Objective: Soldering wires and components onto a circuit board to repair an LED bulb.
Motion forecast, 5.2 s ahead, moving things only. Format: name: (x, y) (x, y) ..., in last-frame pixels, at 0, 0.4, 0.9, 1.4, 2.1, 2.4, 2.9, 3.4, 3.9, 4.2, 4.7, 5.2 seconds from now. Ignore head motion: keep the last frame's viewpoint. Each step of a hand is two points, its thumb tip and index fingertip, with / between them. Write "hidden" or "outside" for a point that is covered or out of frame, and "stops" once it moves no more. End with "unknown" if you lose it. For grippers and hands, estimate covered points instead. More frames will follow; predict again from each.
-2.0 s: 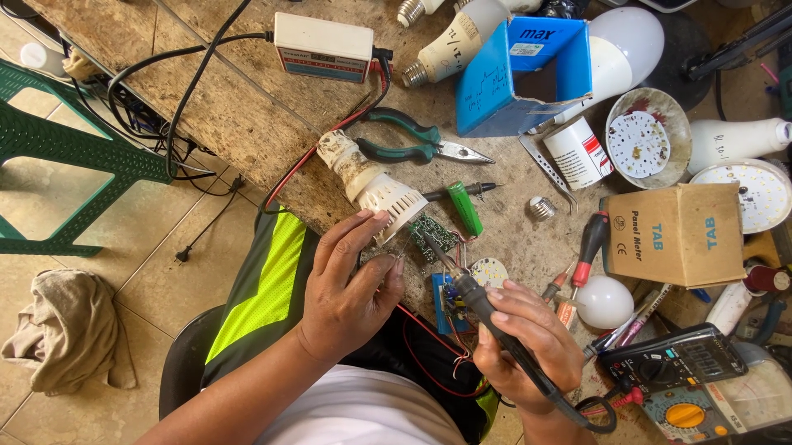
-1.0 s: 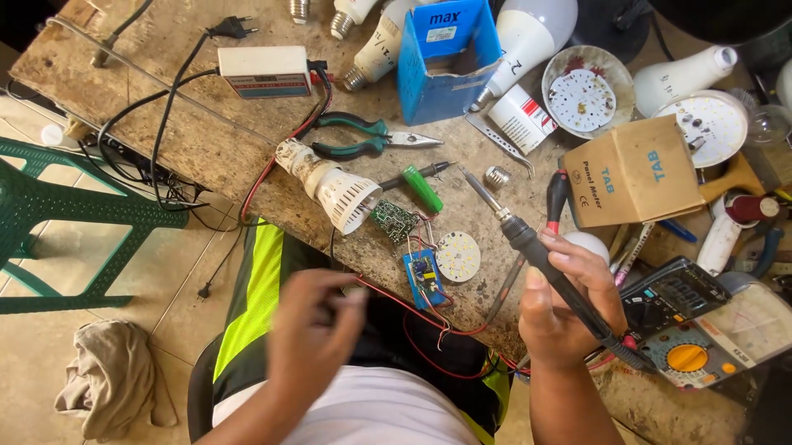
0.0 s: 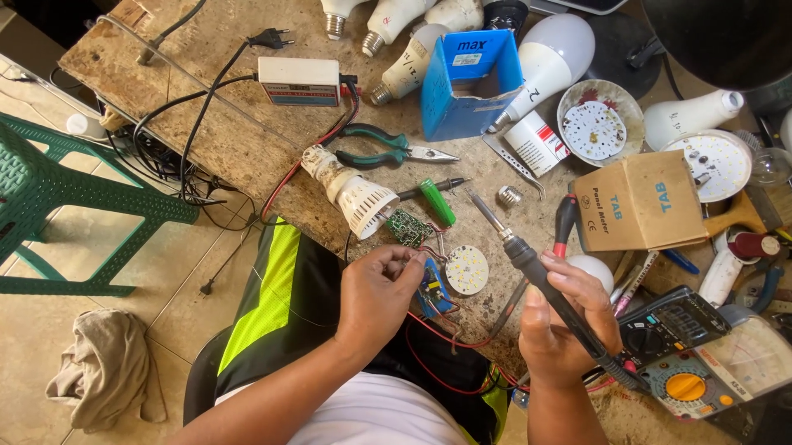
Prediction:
black soldering iron: (544, 283) (538, 280) (532, 269) (507, 265) (505, 261) (506, 263) (489, 280) (472, 286) stops
blue driver module: (432, 289) (405, 275) (404, 273) (397, 266) (399, 259) stops
thin solder wire: (264, 282) (260, 277) (257, 274) (254, 269) (261, 262) (262, 261) (261, 259) (258, 261) stops
left hand: (421, 255)/(421, 271) (383, 253)/(384, 265) (384, 258)/(376, 249) (378, 254)/(379, 241) (380, 235)/(378, 227) (377, 239)/(378, 226) stops
right hand: (537, 303)/(552, 280) (532, 293)/(546, 278) (528, 286)/(544, 270) (489, 286)/(503, 268) (499, 287)/(515, 269) (505, 290)/(521, 273) (488, 295)/(501, 275) (466, 293)/(472, 279) (466, 290)/(471, 277) (464, 291)/(467, 276) stops

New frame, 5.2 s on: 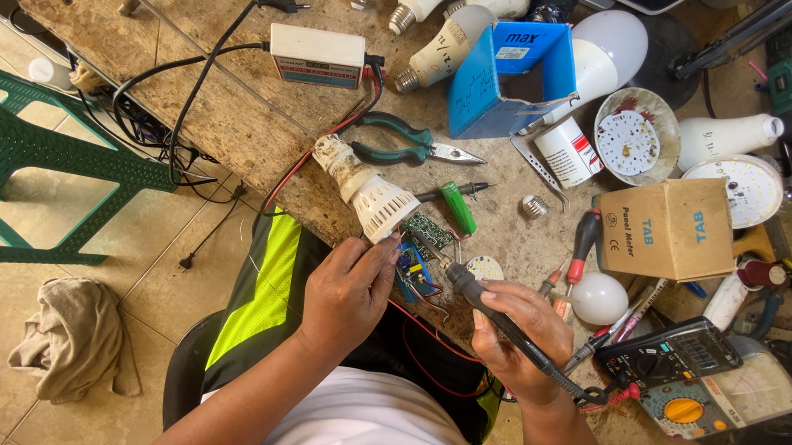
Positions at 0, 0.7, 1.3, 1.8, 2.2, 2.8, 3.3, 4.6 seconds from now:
black soldering iron: (490, 309) (489, 309) (491, 310) (489, 309) (489, 309) (488, 308) (489, 308) (551, 288)
right hand: (481, 315)/(486, 299) (481, 314)/(485, 299) (483, 313)/(489, 299) (481, 314)/(486, 300) (480, 313)/(485, 297) (480, 313)/(485, 298) (481, 313)/(486, 298) (535, 309)/(549, 295)

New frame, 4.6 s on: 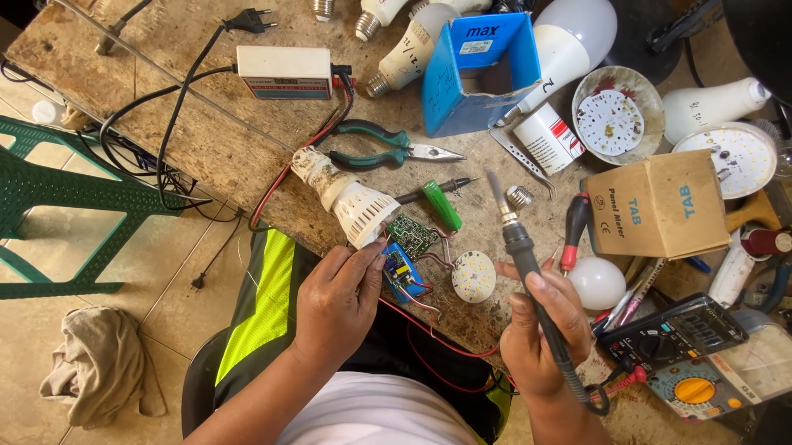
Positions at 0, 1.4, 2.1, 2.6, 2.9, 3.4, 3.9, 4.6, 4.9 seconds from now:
black soldering iron: (531, 277) (511, 298) (478, 302) (472, 297) stops
right hand: (517, 300)/(529, 284) (514, 320)/(522, 287) (477, 309)/(482, 293) (470, 308)/(475, 289) stops

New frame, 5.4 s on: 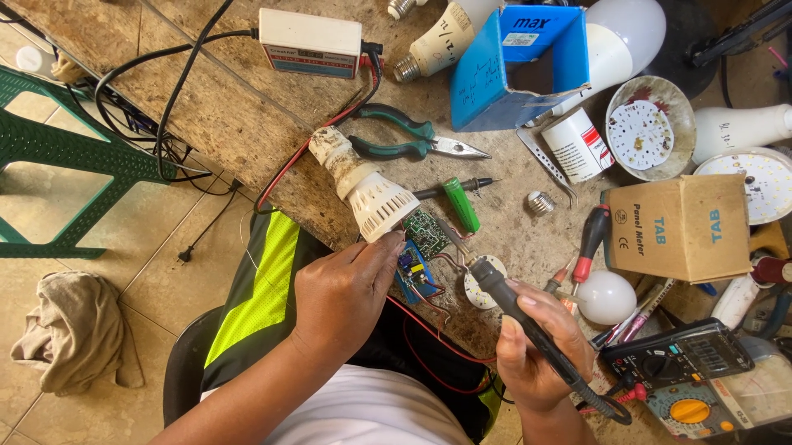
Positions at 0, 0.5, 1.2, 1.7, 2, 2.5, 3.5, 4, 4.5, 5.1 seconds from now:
black soldering iron: (516, 311) (533, 293) (495, 220) (484, 212) (481, 215) (482, 216) (491, 230) (501, 226) (496, 219) (498, 217)
green circuit board: (426, 232) (426, 232) (430, 236) (429, 235) (428, 235) (431, 233) (440, 230) stops
thin solder wire: (255, 266) (259, 265) (258, 274) (255, 281) (255, 284) (253, 283) (238, 283) (242, 288) (246, 292) (259, 292)
left hand: (394, 250)/(399, 240) (396, 251)/(398, 238) (400, 253)/(401, 241) (384, 258)/(391, 248) (405, 255)/(402, 240) (404, 249)/(394, 246) (405, 233)/(400, 225) (412, 226)/(419, 231) (410, 245)/(415, 252) (428, 247)/(438, 248)
right hand: (511, 324)/(525, 302) (529, 324)/(547, 302) (455, 272)/(467, 257) (444, 266)/(456, 242) (448, 268)/(456, 242) (452, 263)/(457, 241) (459, 265)/(460, 258) (456, 264)/(468, 250) (451, 266)/(467, 246) (457, 263)/(473, 240)

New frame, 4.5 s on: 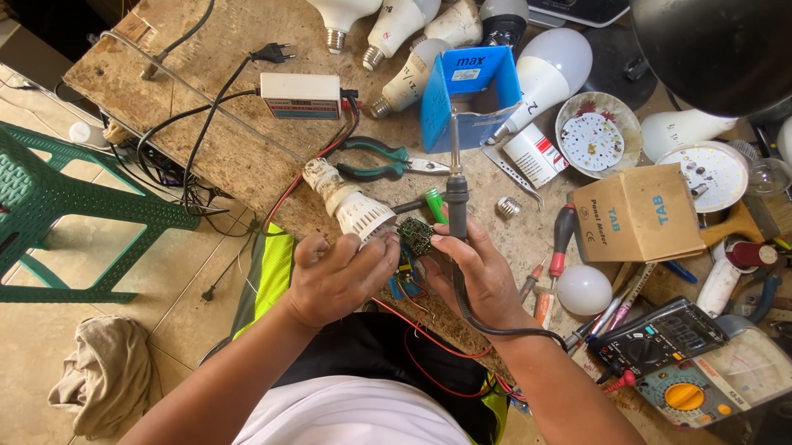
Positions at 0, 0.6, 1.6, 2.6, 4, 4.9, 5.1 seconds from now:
black soldering iron: (458, 216) (459, 214) (439, 207) (528, 257) (485, 270) (495, 267) (493, 267)
thin solder wire: (251, 288) (259, 282) (253, 283) (265, 270) (263, 276) stops
left hand: (388, 244)/(392, 250) (399, 241)/(406, 241) (396, 235)/(389, 238) (394, 225)/(387, 229) (384, 228)/(377, 240) stops
right hand: (428, 262)/(432, 239) (432, 259)/(437, 234) (422, 244)/(415, 230) (536, 292)/(539, 248) (479, 276)/(483, 264) (492, 276)/(498, 263) (492, 277)/(496, 263)

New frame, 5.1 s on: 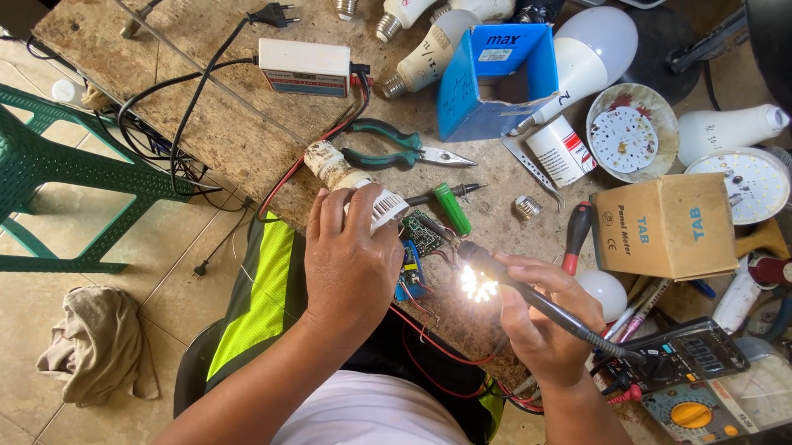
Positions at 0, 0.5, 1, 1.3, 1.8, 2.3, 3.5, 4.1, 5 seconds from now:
black soldering iron: (510, 279) (504, 280) (501, 279) (501, 279) (545, 277) (564, 282) (562, 281) (574, 273) (588, 269)
white bulb housing in socket: (361, 192) (362, 192) (361, 193) (361, 193) (362, 192) (361, 191) (363, 193) (363, 195) (357, 208)
left hand: (390, 227)/(385, 240) (390, 227)/(384, 238) (386, 227)/(382, 238) (386, 227)/(381, 237) (393, 228)/(385, 231) (393, 229)/(390, 227) (393, 228)/(391, 227) (382, 238)/(390, 225) (361, 278)/(341, 262)
right hand: (508, 291)/(513, 275) (500, 290)/(503, 275) (497, 287)/(500, 274) (497, 288)/(500, 274) (546, 290)/(554, 277) (561, 288)/(569, 282) (558, 281)/(561, 276) (575, 276)/(583, 272) (597, 278)/(601, 266)

